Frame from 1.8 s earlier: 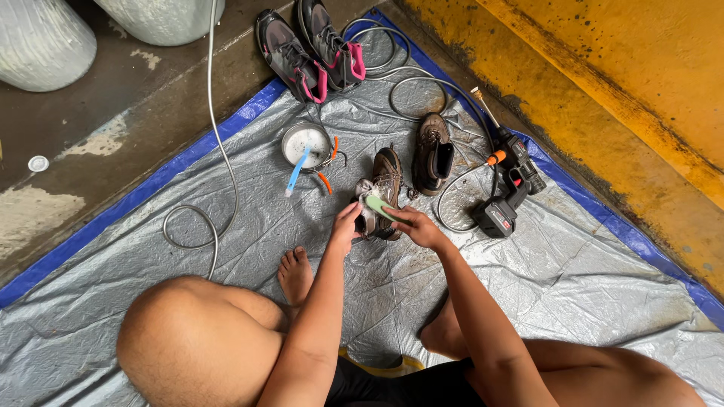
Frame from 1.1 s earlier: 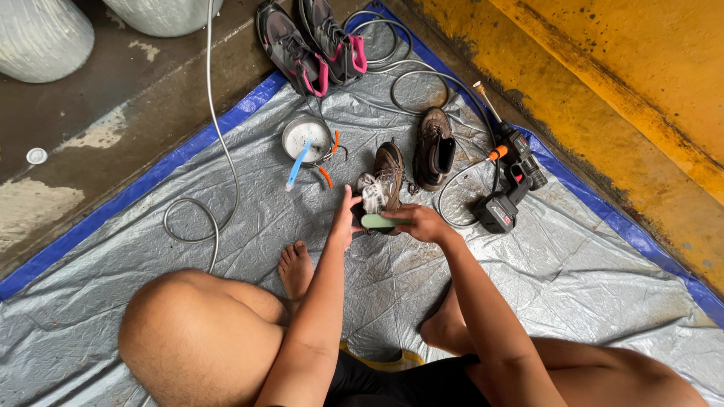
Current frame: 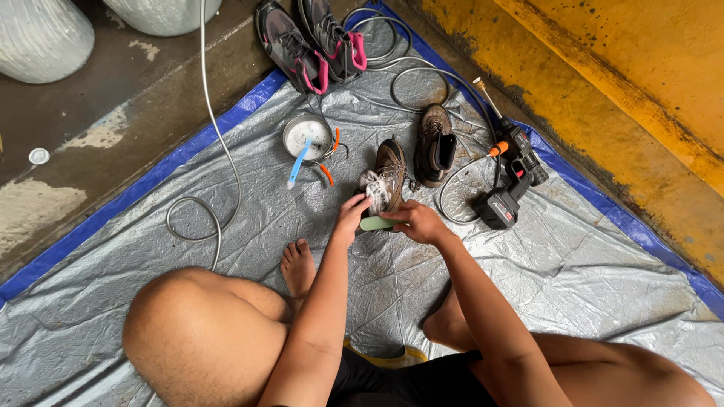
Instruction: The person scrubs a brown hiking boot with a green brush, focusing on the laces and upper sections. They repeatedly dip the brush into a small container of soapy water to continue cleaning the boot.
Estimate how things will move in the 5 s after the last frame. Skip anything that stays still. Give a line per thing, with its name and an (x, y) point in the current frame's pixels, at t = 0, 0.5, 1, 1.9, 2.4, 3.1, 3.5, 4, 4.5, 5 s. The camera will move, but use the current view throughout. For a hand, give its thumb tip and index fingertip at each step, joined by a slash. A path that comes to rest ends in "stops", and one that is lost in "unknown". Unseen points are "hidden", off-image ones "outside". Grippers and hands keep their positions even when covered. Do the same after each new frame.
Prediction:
green scrub brush: (380, 223) (385, 222) (384, 210) (385, 209) (383, 207) (373, 213) (378, 206) (380, 203) (380, 207) (377, 215)
left hand: (374, 196)/(370, 192) (368, 194)/(362, 193) (364, 193)/(360, 193) (362, 196)/(357, 195) (362, 195)/(359, 195) (356, 189)/(355, 197) (358, 189)/(356, 196) (353, 185)/(357, 198) (359, 187)/(356, 199) (356, 191)/(356, 199)
right hand: (393, 228)/(381, 216) (397, 224)/(386, 216) (396, 214)/(394, 209) (398, 212)/(396, 207) (395, 209)/(394, 204) (385, 212)/(385, 207) (387, 210)/(391, 210) (390, 207)/(397, 204) (392, 208)/(398, 206) (385, 216)/(393, 213)

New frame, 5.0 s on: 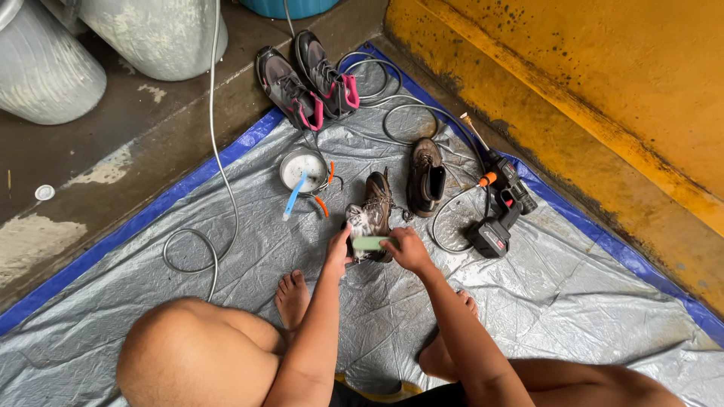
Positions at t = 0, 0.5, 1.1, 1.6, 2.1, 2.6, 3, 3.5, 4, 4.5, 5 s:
green scrub brush: (372, 243) (373, 243) (375, 239) (367, 235) (380, 216) (374, 213) (372, 222) (373, 235) (374, 236) (373, 236) (377, 221)
left hand: (351, 220)/(352, 228) (355, 224)/(354, 228) (352, 225)/(349, 226) (349, 223)/(347, 224) (347, 227)/(340, 215) (348, 227)/(341, 213) (352, 230)/(340, 217) (352, 230)/(340, 216) (347, 230)/(337, 218) (347, 227)/(344, 223) (347, 226)/(343, 223)
right hand: (380, 244)/(387, 242) (378, 247)/(388, 246) (382, 244)/(389, 246) (376, 240)/(374, 230) (382, 233)/(387, 216) (378, 230)/(382, 212) (379, 237)/(380, 222) (379, 250)/(379, 233) (380, 249)/(380, 233) (381, 248)/(379, 232) (379, 235)/(382, 220)

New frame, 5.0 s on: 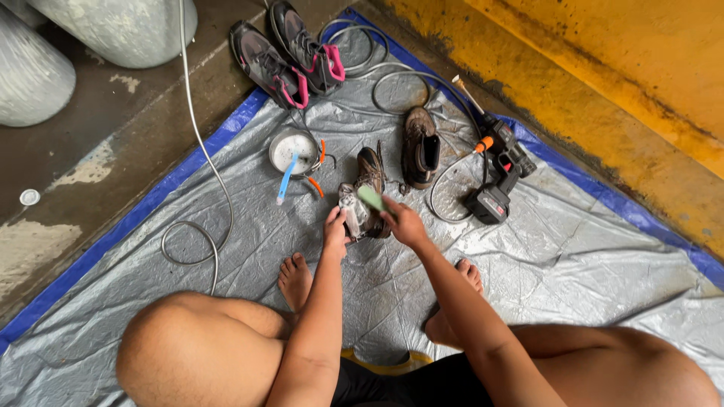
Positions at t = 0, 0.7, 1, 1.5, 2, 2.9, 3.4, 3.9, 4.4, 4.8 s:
brown hiking boot: (366, 196) (367, 199) (367, 198) (368, 195) (384, 190) (377, 191) stops
green scrub brush: (373, 199) (372, 181) (371, 181) (371, 199) (403, 195) (386, 183) (383, 181) (379, 193) (378, 193) (392, 190)
left hand: (344, 207)/(341, 204) (346, 206)/(341, 205) (346, 206)/(342, 205) (345, 186)/(349, 196) (375, 181)/(380, 175) (371, 193)/(368, 188) (375, 195)/(369, 189) (373, 199)/(369, 187) (374, 200)/(370, 191) (376, 200)/(377, 189)
right hand: (377, 214)/(379, 197) (377, 192)/(376, 178) (376, 195)/(374, 182) (378, 213)/(378, 198) (402, 208)/(407, 195) (389, 197)/(393, 187) (386, 196)/(389, 185) (384, 211)/(383, 195) (387, 208)/(383, 192) (398, 205)/(395, 192)

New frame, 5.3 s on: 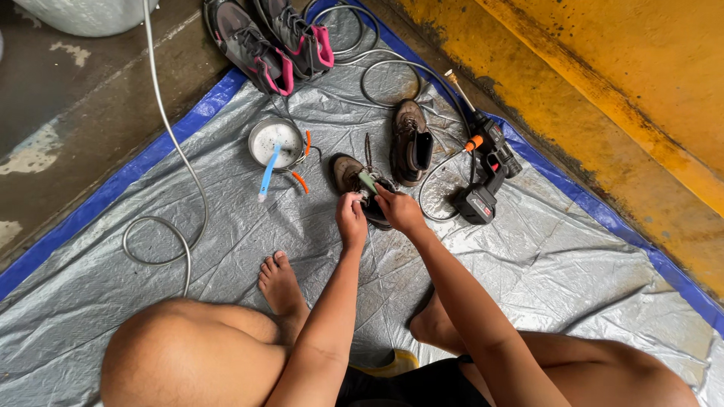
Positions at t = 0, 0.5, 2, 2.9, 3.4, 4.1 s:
brown hiking boot: (362, 189) (361, 191) (361, 196) (360, 206) stops
green scrub brush: (370, 183) (372, 192) (395, 194) (387, 192) stops
left hand: (354, 198)/(361, 197) (350, 203)/(355, 197) (365, 208)/(364, 208) (360, 200)/(361, 203) (345, 208)/(344, 219) (353, 203)/(352, 204)
right hand: (377, 198)/(374, 187) (380, 203)/(378, 195) (392, 208)/(387, 218) (392, 207)/(389, 212) stops

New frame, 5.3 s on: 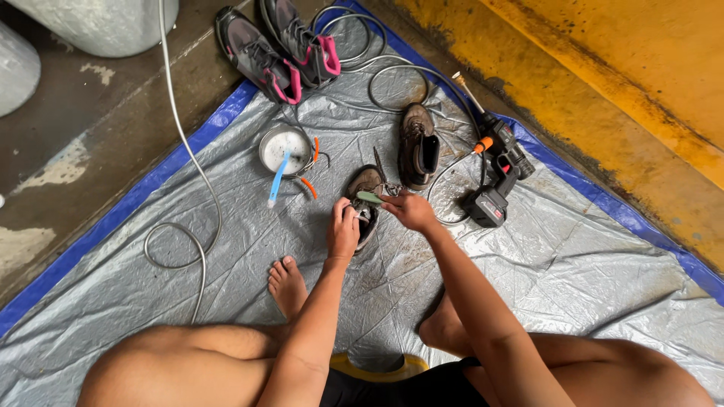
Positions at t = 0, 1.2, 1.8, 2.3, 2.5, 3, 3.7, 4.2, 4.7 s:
green scrub brush: (371, 198) (370, 201) (389, 197) (386, 189) (364, 203) (372, 190) (371, 212) (362, 224) (363, 231)
left hand: (355, 214)/(354, 215) (356, 212)/(355, 213) (380, 217)/(369, 210) (350, 210)/(347, 197) (345, 207)/(337, 194) (344, 209)/(340, 209) (343, 209)/(336, 211) (337, 207)/(335, 211) (347, 212)/(336, 212)
right hand: (381, 205)/(380, 199) (380, 209)/(377, 202) (395, 203)/(397, 206) (390, 204)/(389, 204) (366, 217)/(373, 204) (374, 204)/(381, 191) (379, 227)/(383, 210) (371, 238)/(371, 219) (374, 243)/(372, 224)

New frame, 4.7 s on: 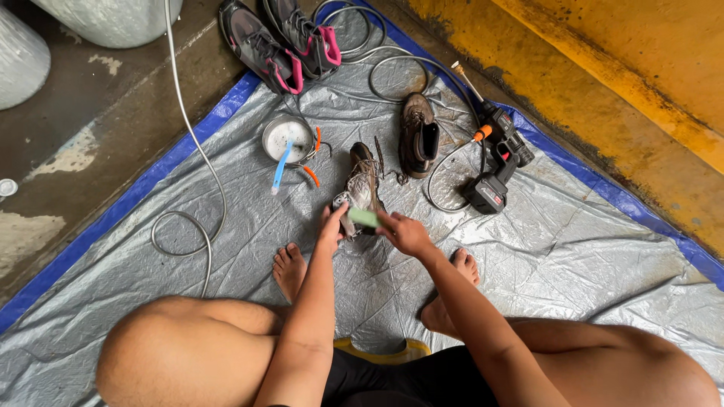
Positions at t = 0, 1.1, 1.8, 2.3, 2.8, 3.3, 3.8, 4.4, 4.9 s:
brown hiking boot: (360, 190) (355, 178) (357, 176) (357, 167) (354, 162) (355, 160) (356, 164) stops
green scrub brush: (365, 218) (376, 206) (368, 225) (370, 205) (367, 199) (369, 197) (368, 200) (382, 186) (385, 188)
left hand: (350, 200)/(338, 202) (349, 209)/(350, 186) (354, 204)/(350, 184) (357, 185)/(342, 168) (352, 180)/(338, 165) (351, 180)/(338, 165) (351, 183)/(338, 167) (351, 188)/(340, 170) (350, 193)/(340, 174)
right hand: (377, 230)/(374, 212) (380, 222)/(383, 205) (377, 238)/(376, 221) (374, 223)/(376, 204) (374, 216)/(376, 197) (377, 213)/(378, 192) (378, 218)/(378, 197) (384, 204)/(389, 186) (387, 206)/(393, 189)

